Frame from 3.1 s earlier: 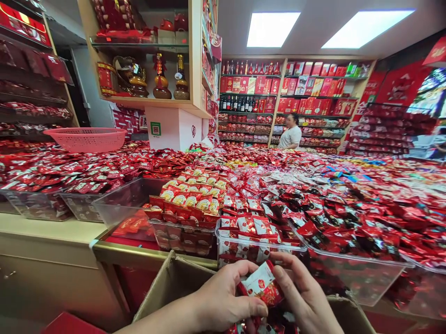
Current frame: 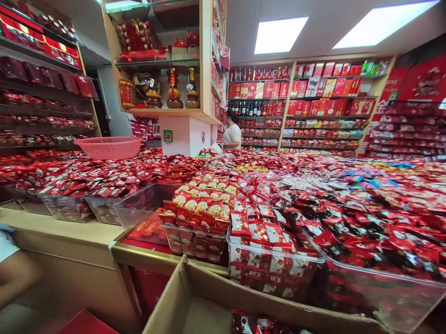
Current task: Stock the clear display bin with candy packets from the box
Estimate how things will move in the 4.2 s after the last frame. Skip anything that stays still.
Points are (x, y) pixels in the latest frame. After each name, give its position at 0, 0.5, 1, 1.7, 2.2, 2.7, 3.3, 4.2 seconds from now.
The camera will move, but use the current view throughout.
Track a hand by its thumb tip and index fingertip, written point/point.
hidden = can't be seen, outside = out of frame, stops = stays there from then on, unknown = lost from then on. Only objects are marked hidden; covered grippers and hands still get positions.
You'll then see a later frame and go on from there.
red and white candy packet: hidden hidden (287, 303) (263, 323) (286, 215) (286, 230) hidden hidden
red and white candy packet: hidden hidden hidden hidden hidden hidden (280, 312) (300, 281)

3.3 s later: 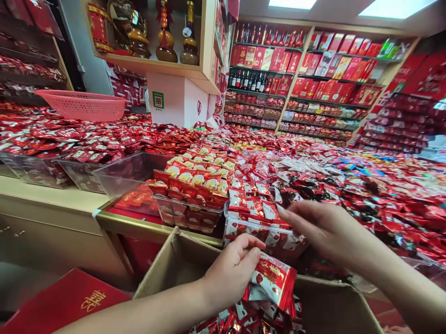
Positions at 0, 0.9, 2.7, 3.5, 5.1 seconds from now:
red and white candy packet: (273, 281) (297, 255) (295, 242) (252, 203) (255, 201)
red and white candy packet: hidden (262, 266) (266, 289) (266, 290) (275, 271)
left hand: (263, 250)/(265, 250) (270, 266)/(266, 248) (267, 252)/(275, 278) (270, 300)/(275, 281) (279, 259)/(274, 265)
right hand: (277, 216)/(285, 229) (296, 265)/(304, 274) (299, 236)/(306, 231) (255, 198)/(262, 200) (286, 268)/(285, 284)

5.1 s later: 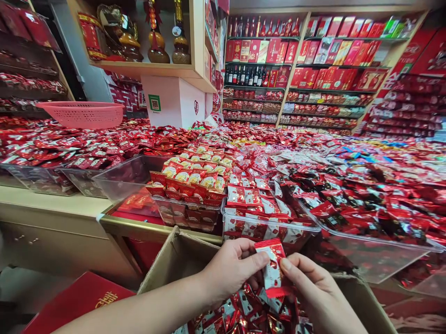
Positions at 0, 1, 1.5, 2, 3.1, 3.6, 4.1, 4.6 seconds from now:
red and white candy packet: (272, 266) (265, 278) (280, 281) hidden (239, 195) (238, 195) hidden hidden
left hand: (275, 254)/(272, 260) (266, 254)/(263, 277) (286, 299)/(279, 270) (249, 235)/(253, 233) (228, 211)/(234, 198) (231, 214)/(239, 201) (235, 219)/(236, 201) (237, 220)/(238, 206)

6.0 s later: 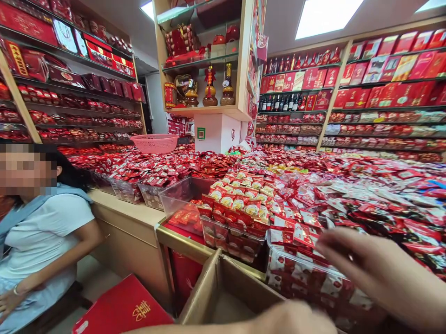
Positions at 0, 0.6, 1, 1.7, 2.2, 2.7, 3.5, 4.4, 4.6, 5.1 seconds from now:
red and white candy packet: hidden hidden outside outside (349, 333) (312, 237) (314, 245) (307, 235) hidden hidden

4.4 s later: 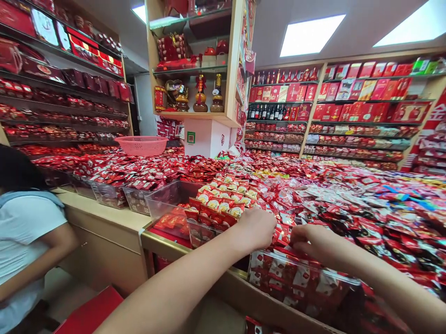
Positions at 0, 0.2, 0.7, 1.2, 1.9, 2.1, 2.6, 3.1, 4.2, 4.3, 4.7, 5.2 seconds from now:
red and white candy packet: hidden hidden hidden hidden (272, 220) (283, 221) (287, 222) (287, 222) hidden hidden hidden hidden
left hand: (274, 230)/(271, 233) (274, 235)/(273, 229) (283, 251)/(280, 250) (288, 262)/(283, 252) (287, 266)/(285, 251) (288, 267)/(286, 251) (287, 264)/(286, 241) (290, 266)/(287, 244) (290, 266)/(288, 247) (290, 267)/(289, 247) (284, 257)/(288, 244) (262, 234)/(274, 229)
right hand: (298, 244)/(295, 250) (285, 237)/(283, 243) (285, 227)/(284, 228) (279, 226)/(272, 227) (279, 211)/(276, 213) (274, 211)/(275, 217) (266, 213)/(271, 218) (273, 218)/(276, 220) (267, 207)/(277, 212) (265, 207)/(274, 213) (254, 215)/(262, 221) (266, 228)/(266, 230)

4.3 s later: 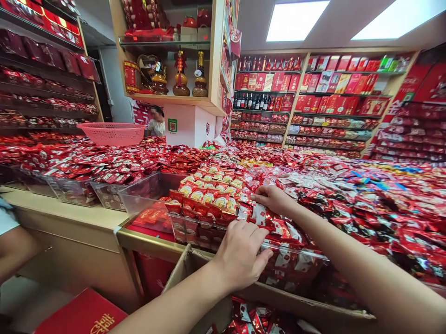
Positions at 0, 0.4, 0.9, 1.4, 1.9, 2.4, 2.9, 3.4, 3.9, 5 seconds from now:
left hand: (273, 254)/(271, 235) (267, 246)/(270, 232) (245, 225)/(258, 219) (240, 220)/(246, 220) (240, 223)/(246, 225) (238, 220)/(249, 219) (248, 227)/(253, 229) (246, 226)/(244, 233) (252, 232)/(262, 225) (257, 229)/(264, 236)
right hand: (249, 197)/(258, 202) (238, 205)/(246, 211) (250, 218)/(250, 220) (247, 225)/(249, 232) (248, 227)/(249, 235) (267, 229)/(260, 224) (259, 228)/(253, 225) (258, 228)/(255, 232) (259, 229)/(258, 236) (291, 317)/(275, 325)

